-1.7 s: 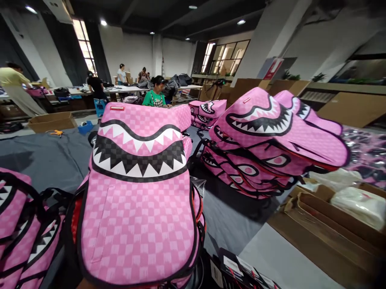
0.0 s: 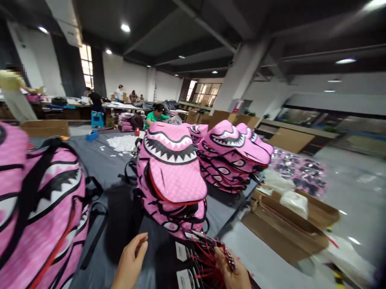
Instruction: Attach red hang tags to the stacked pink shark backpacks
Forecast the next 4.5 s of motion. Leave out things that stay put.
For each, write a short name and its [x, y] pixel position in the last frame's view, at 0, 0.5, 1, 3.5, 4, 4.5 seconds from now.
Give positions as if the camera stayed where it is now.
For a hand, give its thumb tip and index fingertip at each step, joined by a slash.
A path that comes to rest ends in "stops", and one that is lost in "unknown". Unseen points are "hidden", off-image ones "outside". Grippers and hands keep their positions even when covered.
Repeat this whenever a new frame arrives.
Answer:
bundle of black hang tags with red strings: [204, 263] hidden hidden hidden [225, 186] [243, 187]
stack of pink shark backpacks: [173, 178] [173, 178] [154, 180] [165, 186] stops
left hand: [147, 243]/[149, 237] [234, 232]/[232, 223] [212, 229]/[210, 222] [227, 190]/[219, 188] [218, 194]/[206, 193] [257, 196]/[249, 196]

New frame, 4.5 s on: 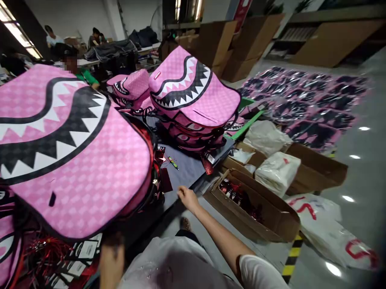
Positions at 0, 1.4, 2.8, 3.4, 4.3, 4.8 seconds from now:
left hand: [122, 241]/[122, 233] [173, 143]/[171, 145] [195, 114]/[180, 117] [170, 169]/[170, 169] [182, 155]/[185, 155] [190, 150]/[193, 152]
right hand: [175, 191]/[176, 188] [226, 137]/[226, 139] [192, 157]/[189, 157] [174, 165]/[173, 166] [203, 148]/[204, 148] [203, 147]/[203, 147]

